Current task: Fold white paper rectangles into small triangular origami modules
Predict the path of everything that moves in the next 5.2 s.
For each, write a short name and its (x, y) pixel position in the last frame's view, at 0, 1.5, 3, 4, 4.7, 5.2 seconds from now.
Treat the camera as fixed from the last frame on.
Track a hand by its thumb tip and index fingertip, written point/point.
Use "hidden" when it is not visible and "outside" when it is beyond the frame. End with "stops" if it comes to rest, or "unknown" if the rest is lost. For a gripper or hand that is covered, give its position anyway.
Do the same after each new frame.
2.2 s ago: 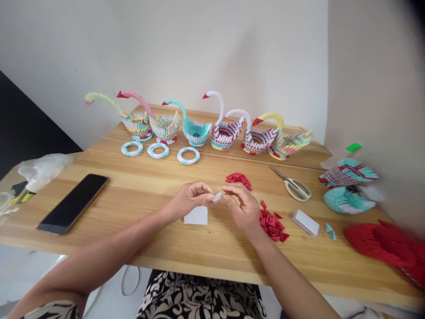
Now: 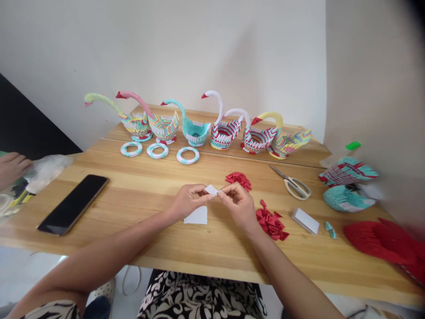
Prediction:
small folded white paper: (212, 191) (210, 196) (211, 198) (215, 202) (214, 189) (214, 191)
right hand: (219, 193)/(222, 195) (220, 195)/(217, 197) (222, 198)/(212, 197) (218, 194)/(217, 201) (217, 193)/(219, 197) (219, 193)/(221, 198)

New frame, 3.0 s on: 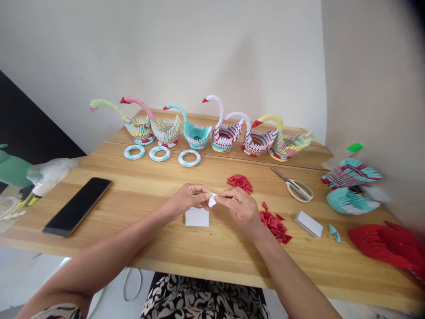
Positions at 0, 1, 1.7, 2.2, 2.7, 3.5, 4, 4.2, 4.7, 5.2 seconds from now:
small folded white paper: (212, 200) (216, 204) (215, 191) (215, 193) (215, 195) (218, 199) (219, 201) (218, 198) (217, 197) (214, 196)
left hand: (215, 195)/(211, 201) (215, 201)/(213, 206) (214, 195)/(214, 200) (214, 199)/(213, 204) (213, 199)/(210, 205) (216, 202)/(214, 207) (216, 203)/(214, 209) (214, 200)/(213, 205) (213, 189)/(212, 205) (215, 194)/(210, 199)
right hand: (223, 201)/(213, 200) (219, 197)/(218, 203) (219, 196)/(220, 199) (220, 195)/(222, 200) (220, 195)/(219, 194) (219, 197)/(222, 203) (218, 197)/(220, 204) (225, 191)/(220, 199) (224, 197)/(220, 198) (225, 194)/(218, 188)

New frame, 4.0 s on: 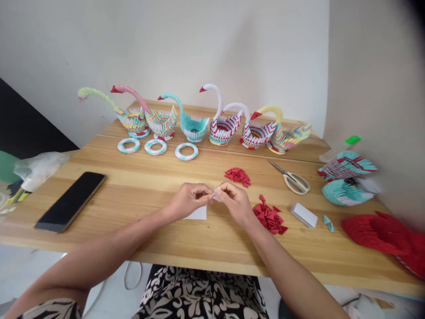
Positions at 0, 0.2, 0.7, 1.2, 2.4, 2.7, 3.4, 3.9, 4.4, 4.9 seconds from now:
small folded white paper: (217, 194) (216, 191) (215, 190) (212, 189) (212, 192) (211, 192) (208, 190) (209, 194) (210, 191) (214, 189)
left hand: (213, 196)/(211, 203) (212, 193)/(211, 199) (211, 182)/(209, 198) (213, 188)/(207, 192) (213, 189)/(208, 195) (214, 190)/(207, 195) (211, 185)/(205, 192) (214, 193)/(208, 197) (212, 194)/(210, 197) (211, 192)/(206, 201)
right hand: (216, 190)/(218, 197) (223, 184)/(217, 192) (221, 190)/(218, 191) (223, 187)/(216, 182) (218, 189)/(215, 196) (216, 191)/(215, 195) (219, 192)/(214, 191) (216, 195)/(211, 198) (214, 193)/(216, 193) (215, 190)/(213, 187)

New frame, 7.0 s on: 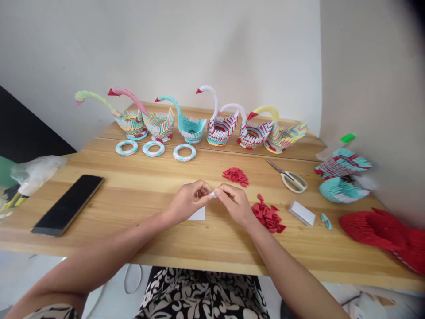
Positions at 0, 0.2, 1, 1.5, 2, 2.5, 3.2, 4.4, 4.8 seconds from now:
left hand: (213, 195)/(209, 197) (214, 193)/(206, 199) (211, 191)/(207, 196) (211, 191)/(207, 195) (212, 192)/(206, 201) (211, 189)/(206, 200) (210, 190)/(206, 193) (208, 191)/(209, 187) (210, 189)/(212, 188)
right hand: (216, 190)/(219, 202) (215, 190)/(217, 202) (216, 189)/(217, 197) (217, 188)/(216, 194) (215, 190)/(218, 198) (218, 188)/(219, 196) (215, 190)/(213, 187) stops

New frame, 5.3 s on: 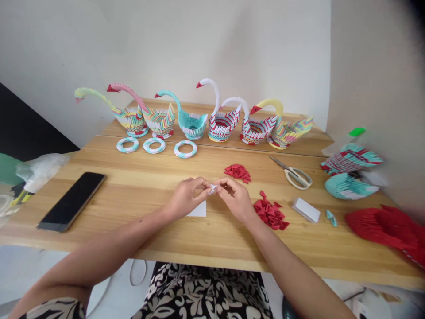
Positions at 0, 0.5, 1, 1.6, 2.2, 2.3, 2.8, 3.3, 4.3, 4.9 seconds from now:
left hand: (210, 190)/(210, 190) (208, 189)/(210, 190) (208, 190)/(210, 191) (208, 190)/(209, 191) (212, 192)/(212, 191) (213, 193)/(212, 189) (207, 191)/(219, 182) (207, 191)/(215, 182) (206, 190)/(212, 175) (208, 189)/(213, 175)

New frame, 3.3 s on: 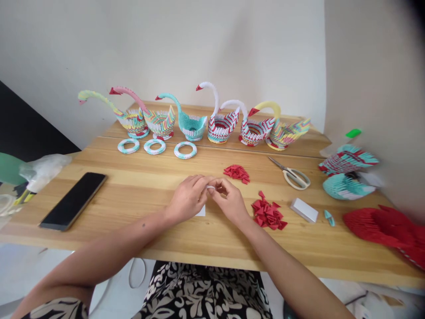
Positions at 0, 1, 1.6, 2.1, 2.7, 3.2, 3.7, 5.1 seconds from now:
left hand: (206, 190)/(214, 181) (205, 190)/(212, 175) (208, 188)/(212, 174) (210, 188)/(214, 189) (206, 184)/(209, 187) (208, 183)/(209, 191) (207, 187)/(205, 190) (214, 190)/(210, 188)
right hand: (209, 188)/(211, 188) (212, 190)/(209, 186) (215, 186)/(215, 187) (217, 186)/(216, 179) (209, 190)/(208, 179) (213, 185)/(213, 188) stops

